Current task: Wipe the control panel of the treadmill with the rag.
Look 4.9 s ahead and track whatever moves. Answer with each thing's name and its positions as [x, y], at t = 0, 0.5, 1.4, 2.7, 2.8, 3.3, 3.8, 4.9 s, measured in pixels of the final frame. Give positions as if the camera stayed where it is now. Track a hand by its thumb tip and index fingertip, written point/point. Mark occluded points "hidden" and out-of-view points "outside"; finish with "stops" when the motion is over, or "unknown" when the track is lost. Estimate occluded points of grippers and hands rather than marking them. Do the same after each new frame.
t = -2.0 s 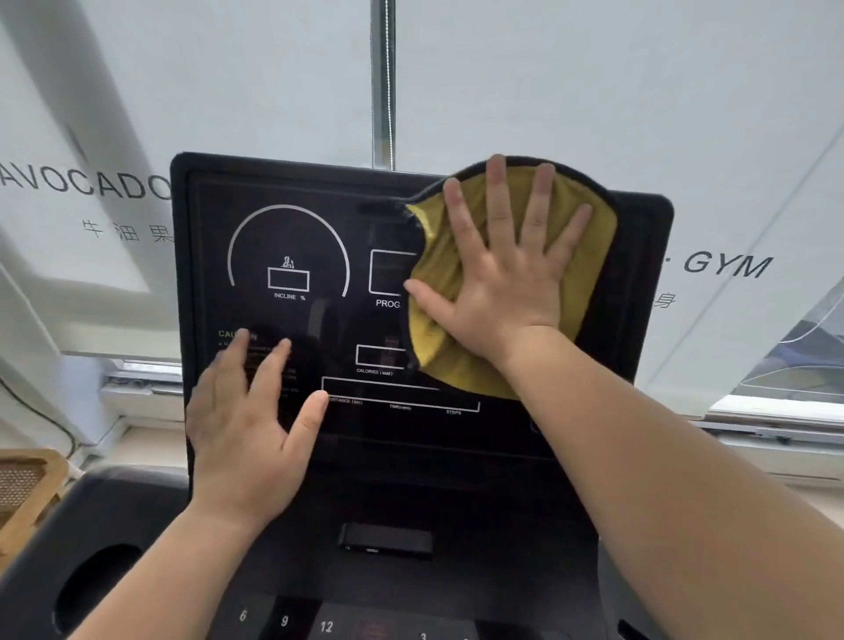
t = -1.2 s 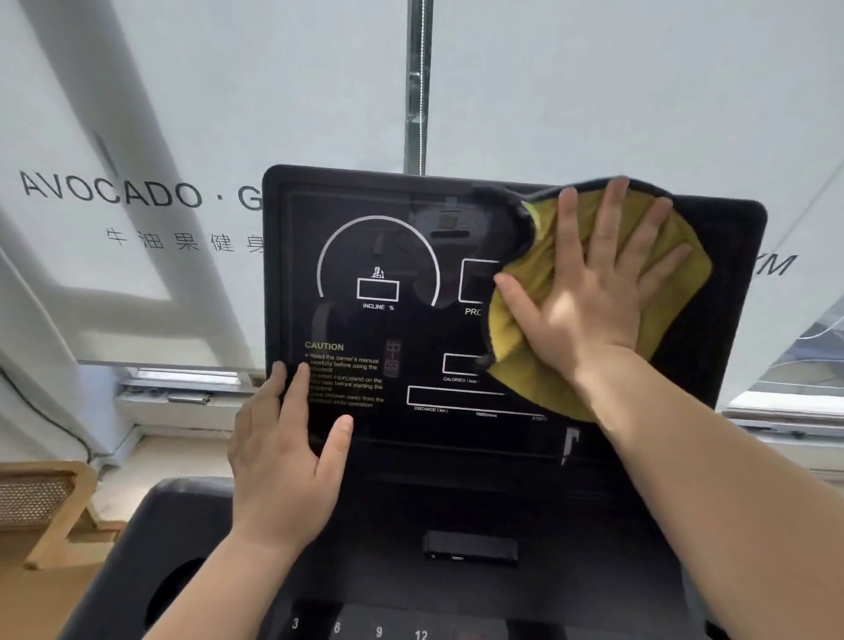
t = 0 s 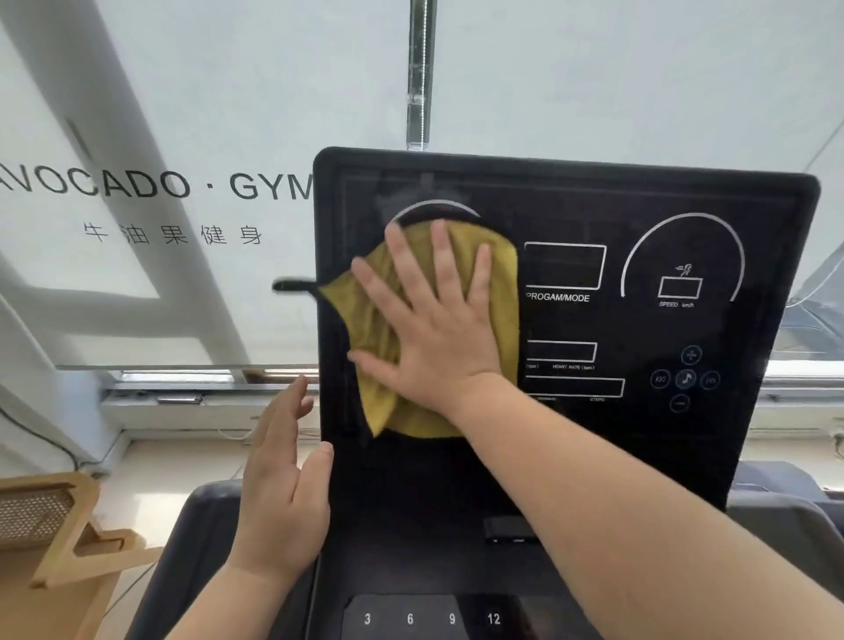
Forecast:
yellow and dark gray rag: [425, 327] [541, 324] [381, 507] [366, 606] outside outside outside outside
left hand: [320, 441]/[309, 377] [299, 482]/[310, 425] [295, 534]/[270, 477] [297, 624]/[283, 619] outside [303, 598]/[292, 593] [353, 594]/[345, 607] outside/[419, 621]
right hand: [356, 350]/[365, 255] [449, 317]/[495, 229] [328, 515]/[334, 434] outside/[455, 631] outside outside/[338, 634] outside [454, 586]/[452, 597]

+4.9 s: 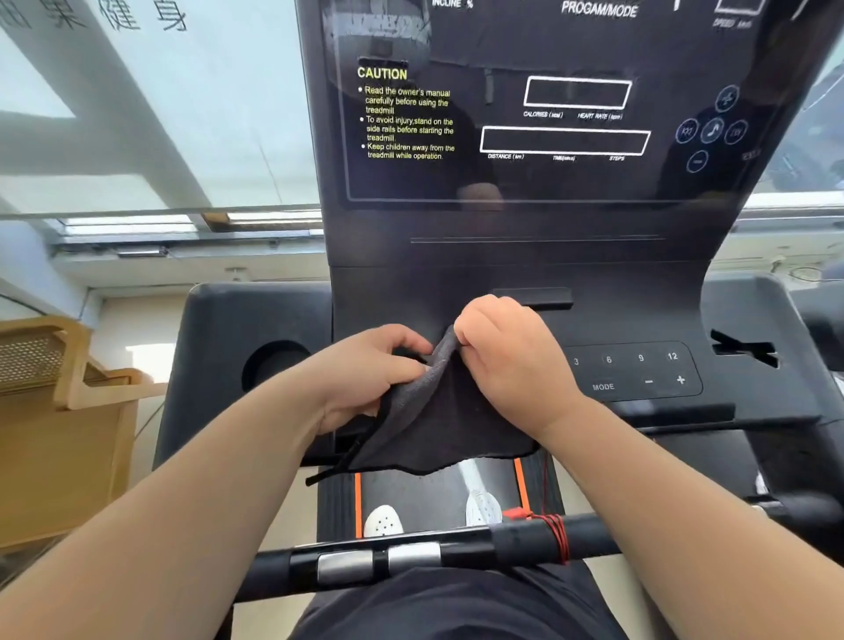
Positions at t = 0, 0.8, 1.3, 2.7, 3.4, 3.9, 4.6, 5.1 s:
yellow and dark gray rag: [442, 412] [431, 386] [403, 386] [630, 373] [681, 347] [694, 376] [702, 230] [720, 161]
left hand: [427, 379]/[437, 366] [320, 306]/[328, 309] [284, 348]/[305, 336] [471, 383]/[452, 356] [543, 363]/[502, 327] [551, 356]/[507, 320] [575, 249]/[542, 187] [570, 221]/[535, 159]
right hand: [469, 336]/[468, 341] [345, 412]/[345, 351] [329, 402]/[336, 334] [571, 369]/[583, 316] [628, 337]/[632, 278] [641, 409]/[617, 350] [648, 216]/[703, 150] [633, 208]/[609, 159]

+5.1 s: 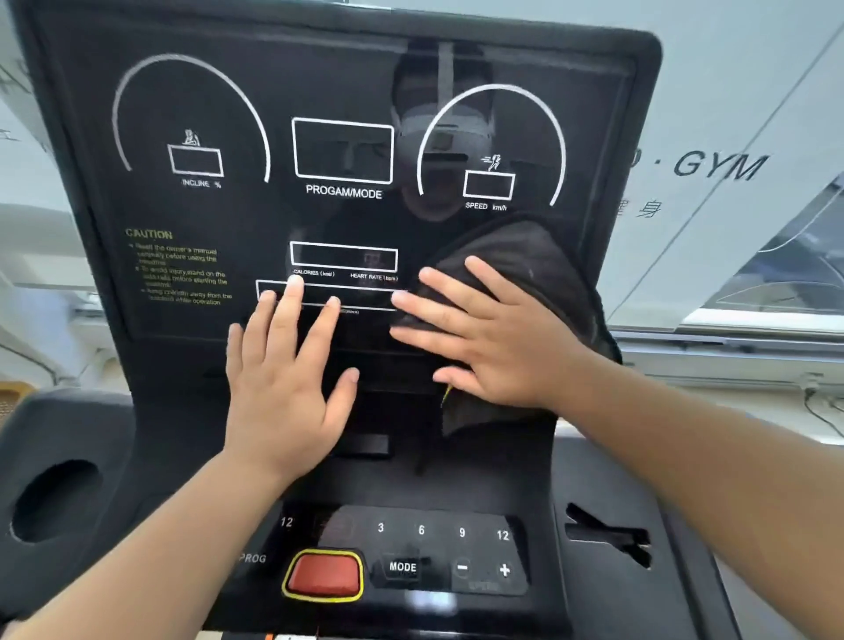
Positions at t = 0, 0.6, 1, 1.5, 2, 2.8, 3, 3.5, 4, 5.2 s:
yellow and dark gray rag: [521, 323] [487, 240] [569, 208] [449, 287] [525, 132] [541, 156] [464, 181] [519, 237] [329, 125] [403, 180]
left hand: [351, 372]/[326, 307] [332, 355]/[308, 299] [319, 347]/[293, 282] [312, 357]/[292, 282] [303, 362]/[295, 287] [293, 360]/[288, 302] [282, 354]/[280, 301] [233, 333]/[216, 288] [166, 330]/[136, 289] [93, 323]/[67, 312]
right hand: [437, 360]/[400, 312] [385, 253]/[406, 146] [487, 217]/[519, 116] [361, 318]/[355, 227] [401, 154]/[428, 14] [428, 169]/[471, 41] [352, 205]/[386, 75] [419, 239]/[462, 138] [200, 135]/[242, 0] [334, 142]/[392, 46]

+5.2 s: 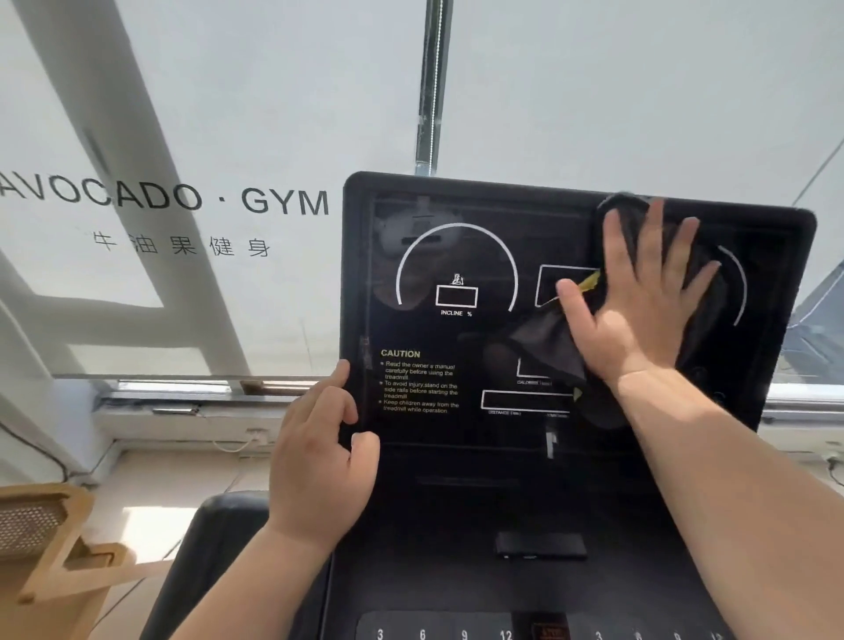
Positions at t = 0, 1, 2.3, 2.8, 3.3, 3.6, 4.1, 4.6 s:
yellow and dark gray rag: [626, 310] [494, 259] [432, 394] [474, 379] [483, 469] [573, 473] [474, 473] [657, 483]
left hand: [358, 437]/[353, 429] [336, 440]/[321, 445] [277, 448]/[303, 417] [284, 457]/[319, 431] [344, 459]/[343, 424] [347, 480]/[345, 429] [360, 494]/[339, 440] [425, 567]/[388, 494]
right hand: [561, 280]/[613, 214] [418, 276]/[424, 191] [367, 434]/[352, 359] [396, 395]/[403, 318] [406, 480]/[392, 420] [498, 482]/[502, 413] [406, 474]/[389, 426] [587, 472]/[580, 418]

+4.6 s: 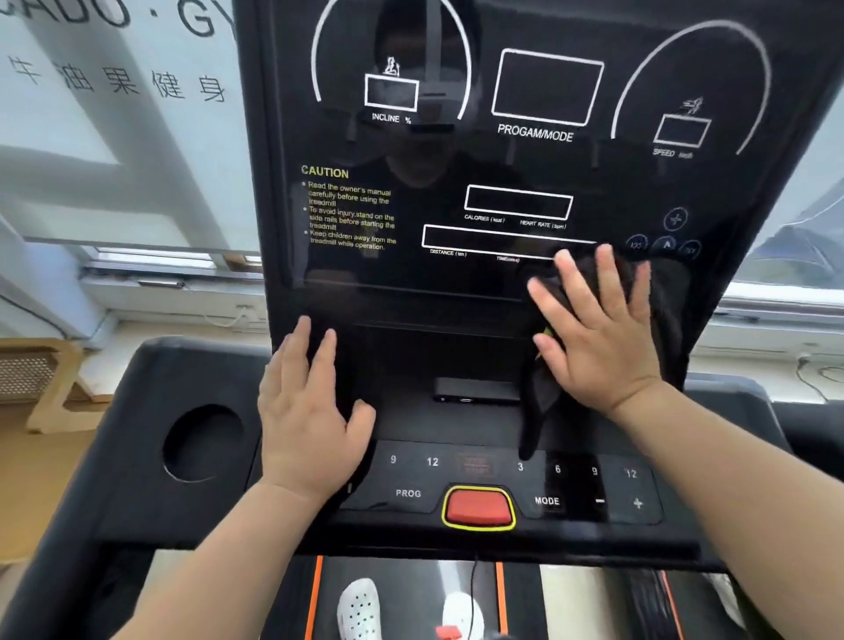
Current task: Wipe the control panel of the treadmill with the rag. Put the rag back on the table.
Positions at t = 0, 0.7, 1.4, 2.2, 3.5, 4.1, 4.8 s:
yellow and dark gray rag: [607, 337] [596, 345] [604, 445] [378, 416] [317, 506] [332, 499] outside
left hand: [358, 402]/[326, 336] [430, 433]/[401, 367] [434, 448]/[403, 384] [269, 461]/[257, 398] [255, 508]/[235, 537] [279, 534]/[280, 558] unknown
right hand: [538, 327]/[538, 269] [537, 335]/[533, 285] [529, 450]/[547, 375] [297, 450]/[289, 376] [330, 467]/[321, 435] [408, 487]/[426, 486] outside

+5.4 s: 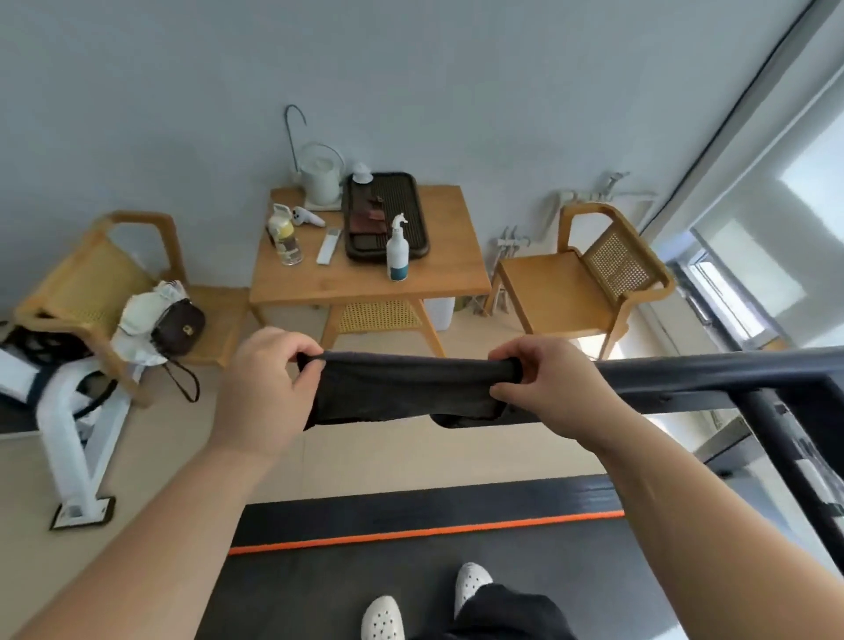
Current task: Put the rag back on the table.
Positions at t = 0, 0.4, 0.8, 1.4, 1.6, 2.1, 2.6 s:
yellow and dark gray rag: [409, 388] [323, 340] [281, 274] [190, 235] [199, 226] [280, 257] [316, 270]
left hand: [316, 364]/[320, 359] [242, 338]/[243, 330] [207, 263]/[205, 249] [157, 220]/[156, 206] [182, 215]/[180, 201] [279, 246]/[279, 236] [303, 258]/[305, 253]
right hand: [493, 385]/[486, 361] [401, 315]/[395, 318] [347, 257]/[345, 258] [233, 223]/[231, 222] [220, 219]/[218, 217] [303, 251]/[298, 247] [331, 266]/[333, 267]

